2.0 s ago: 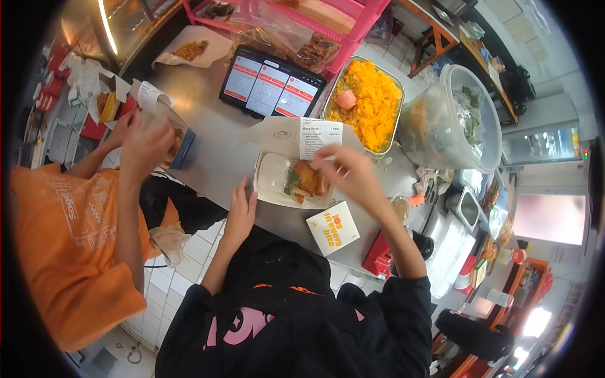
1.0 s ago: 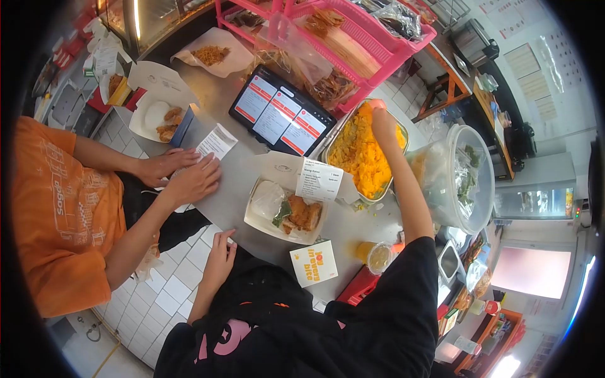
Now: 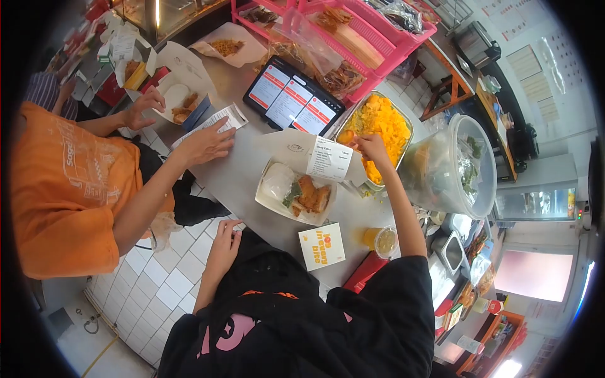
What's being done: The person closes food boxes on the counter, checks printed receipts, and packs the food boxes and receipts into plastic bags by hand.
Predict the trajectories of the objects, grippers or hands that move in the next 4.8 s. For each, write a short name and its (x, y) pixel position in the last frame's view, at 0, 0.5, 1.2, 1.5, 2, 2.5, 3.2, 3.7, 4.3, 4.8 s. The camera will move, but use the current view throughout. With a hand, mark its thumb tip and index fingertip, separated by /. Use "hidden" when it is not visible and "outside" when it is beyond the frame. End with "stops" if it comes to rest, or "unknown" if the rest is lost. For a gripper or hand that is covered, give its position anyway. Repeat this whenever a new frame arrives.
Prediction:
orange katsu takeaway box: (297, 187) (297, 187) (297, 187) (297, 187) (297, 187) (297, 187) (303, 192) (309, 200) stops
pink plastic scoop: (352, 142) (377, 164) (400, 162) stops
printed paper receipt: (330, 159) (330, 159) (330, 159) (330, 159) (330, 159) (330, 159) (330, 159) (331, 255) (329, 245) (327, 248)
dark sauce packet: hidden hidden hidden hidden hidden outside (299, 195) stops
left hand: (239, 233)/(241, 222) (260, 207)/(263, 194) (297, 178)/(300, 164) (289, 194)/(292, 183) (399, 8)/outside outside (300, 181)/(298, 172) (319, 239)/(321, 226) (313, 271)/(332, 239) (318, 269)/(333, 242)
right hand: (354, 141)/(355, 148) (400, 174)/(391, 180) (407, 177)/(395, 175) (373, 189)/(376, 183) (392, 268)/(390, 262) (396, 280)/(392, 274) (348, 226)/(354, 218) (337, 264)/(341, 264) (325, 252)/(329, 255) (337, 263)/(349, 253)

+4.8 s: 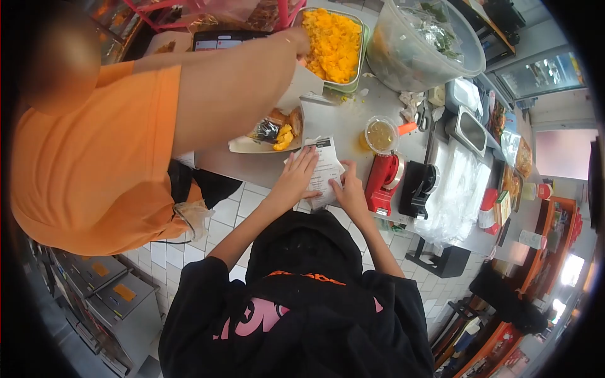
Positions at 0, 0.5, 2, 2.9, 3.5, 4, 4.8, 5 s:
orange katsu takeaway box: (271, 128) (266, 129) (261, 121) (264, 120) (268, 122) (266, 121) stops
printed paper receipt: (323, 168) (379, 91) (379, 91) (379, 91) (379, 91) (379, 91) (378, 95) (347, 78)
left hand: (318, 191)/(318, 156) (234, 124)/(226, 115) (245, 130)/(243, 106) (254, 148)/(261, 123) (263, 149)/(274, 133) (261, 148)/(258, 122) (260, 149)/(266, 134) (269, 134)/(269, 114)
right hand: (334, 178)/(343, 163) (338, 82)/(346, 69) (279, 115)/(283, 89) (296, 141)/(305, 113) (378, 226)/(377, 228) (273, 132)/(275, 141) (389, 90)/(397, 100) (354, 73)/(354, 68)

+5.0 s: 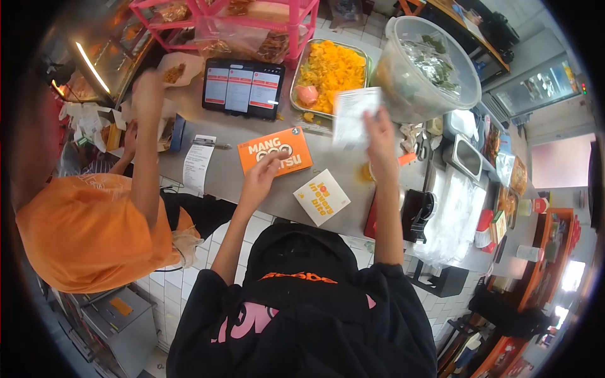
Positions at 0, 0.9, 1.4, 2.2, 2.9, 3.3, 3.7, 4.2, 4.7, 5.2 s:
orange katsu takeaway box: (275, 154) (309, 164) (356, 171) stops
printed paper receipt: (354, 116) (298, 177) stops
small white and yellow 'joy in every bite' box: (321, 198) (298, 160) (336, 154) stops
clear plastic bag: hidden hidden hidden (456, 218) (529, 248) (523, 251) (514, 246) (508, 244) (511, 254) (514, 264)
left hand: (283, 169)/(282, 149) (264, 134)/(279, 124) (305, 130)/(306, 120) (455, 253)/(452, 252) (479, 243)/(476, 237) (503, 251)/(508, 240) (513, 230)/(511, 218) (490, 247)/(487, 243) (511, 260)/(507, 259) (498, 252)/(494, 267)
right hand: (362, 113)/(362, 107) (300, 191)/(287, 141) (388, 277)/(396, 269) (459, 221)/(460, 219) (545, 227)/(542, 230) (543, 233)/(542, 228) (524, 247)/(519, 244) (526, 237)/(523, 239) (507, 267)/(504, 265) (526, 267)/(527, 271)

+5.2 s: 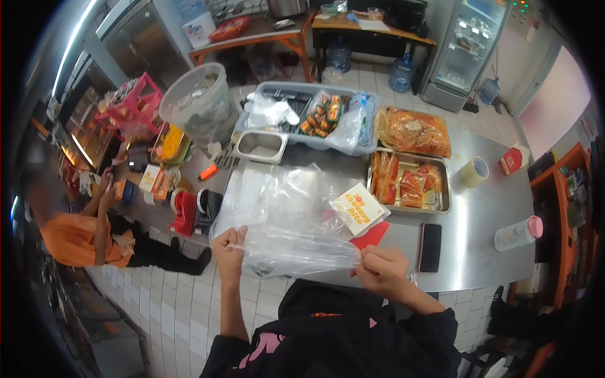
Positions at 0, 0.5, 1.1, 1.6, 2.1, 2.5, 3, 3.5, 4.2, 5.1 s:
clear plastic bag: (301, 250) (307, 257) (298, 272) (326, 221) (279, 242) (274, 237) (222, 242) (225, 268) (355, 253) (352, 257)
small white and yellow 'joy in every bite' box: (359, 209) (359, 209) (359, 209) (359, 209) (359, 215) (404, 236) stops
red food box with round logo: (367, 232) (367, 232) (367, 232) (367, 232) (367, 232) (367, 232) (367, 232) (367, 232) (408, 195) (355, 250)
printed paper receipt: (339, 230) (339, 230) (339, 230) (339, 230) (339, 230) (339, 230) (329, 208) (302, 158) stops
left hand: (245, 227)/(231, 247) (296, 261)/(296, 253) (294, 251)/(289, 243) (268, 226)/(261, 208) (253, 244)/(252, 223) (248, 230)/(237, 210) (194, 250)/(184, 241) (187, 269)/(186, 259) (330, 227)/(336, 215) (306, 245)/(306, 245)
right hand: (357, 257)/(368, 267) (327, 264)/(323, 253) (294, 270)/(289, 248) (369, 193)/(385, 175) (351, 240)/(356, 198) (392, 252)/(410, 219) (350, 190)/(353, 187) (325, 169)/(339, 158) (396, 248)/(422, 171) (359, 276)/(347, 236)

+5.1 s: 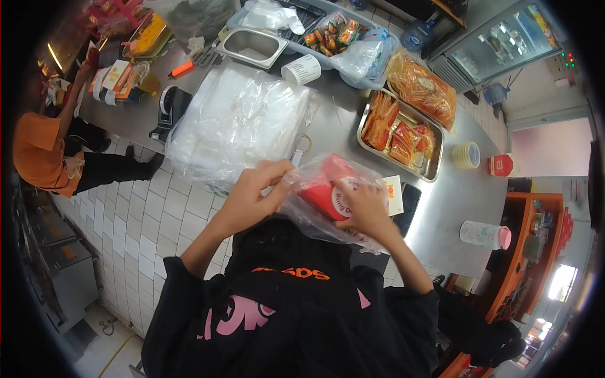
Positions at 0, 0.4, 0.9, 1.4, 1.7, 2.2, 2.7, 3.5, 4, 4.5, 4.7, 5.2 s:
clear plastic bag: (336, 200) (348, 181) (374, 185) (379, 201) (355, 196) (344, 193) (339, 188) (347, 191) (347, 191) (356, 197) (335, 197) (352, 199)
small white and yellow 'joy in every bite' box: (389, 196) (389, 196) (389, 196) (389, 196) (383, 196) (487, 180) (340, 191) (339, 189) (339, 189) (339, 189) (339, 189) (347, 197)
red food box with round logo: (331, 189) (328, 202) (346, 183) (339, 192) (335, 192) (332, 191) (319, 185) (319, 185) (319, 185) (319, 185) (319, 185) (338, 195)
clear disposable plastic glove: hidden hidden hidden hidden hidden hidden hidden (269, 7) outside (514, 186) (311, 197) hidden
left hand: (289, 175)/(288, 174) (341, 132)/(354, 134) (325, 134)/(337, 133) (320, 150)/(329, 160) (317, 182)/(325, 181) (306, 182)/(313, 171) (334, 182)/(335, 165) (277, 11)/(271, 11) (350, 4)/outside (348, 193)/(338, 153) (314, 201)/(312, 184) (301, 185)/(309, 166)
right hand: (334, 223)/(332, 173) (327, 211)/(325, 185) (427, 239)/(438, 213) (478, 230)/(480, 224) (364, 203)/(379, 181) (437, 202)/(465, 160) (328, 215)/(325, 180) (457, 208)/(450, 192) (427, 133)/(424, 115) (488, 191)/(494, 186) (312, 222)/(312, 217) (403, 236)/(419, 237)

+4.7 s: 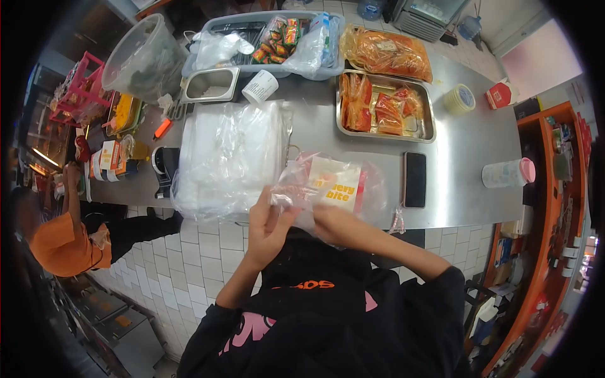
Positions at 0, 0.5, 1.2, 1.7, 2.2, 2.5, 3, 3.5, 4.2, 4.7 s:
clear plastic bag: (331, 194) (336, 193) (354, 186) (339, 192) (353, 222) (355, 191) (350, 143) (309, 188) (306, 200) (303, 204)
small white and yellow 'joy in every bite' box: (334, 184) (329, 193) (335, 181) (332, 180) (336, 206) (342, 195) (366, 152) (309, 203) (311, 198) (310, 195)
red food box with round logo: (329, 186) (327, 193) (334, 182) (318, 175) (322, 200) (325, 192) (321, 150) (274, 204) (270, 200) (268, 203)
left hand: (294, 210)/(289, 194) (270, 201)/(271, 182) (279, 229)/(246, 169) (334, 211)/(341, 195) (351, 250)/(375, 246) (293, 211)/(300, 188) (288, 166)/(332, 174) (299, 176)/(291, 157) (311, 206)/(309, 195) (311, 209)/(310, 200)
right hand: (313, 226)/(313, 221) (399, 213)/(418, 208) (450, 207)/(461, 169) (364, 226)/(361, 206) (340, 214)/(326, 191) (335, 205)/(329, 191) (376, 141)/(368, 133) (301, 188)/(302, 164) (297, 94)/(300, 92) (290, 109)/(290, 104)

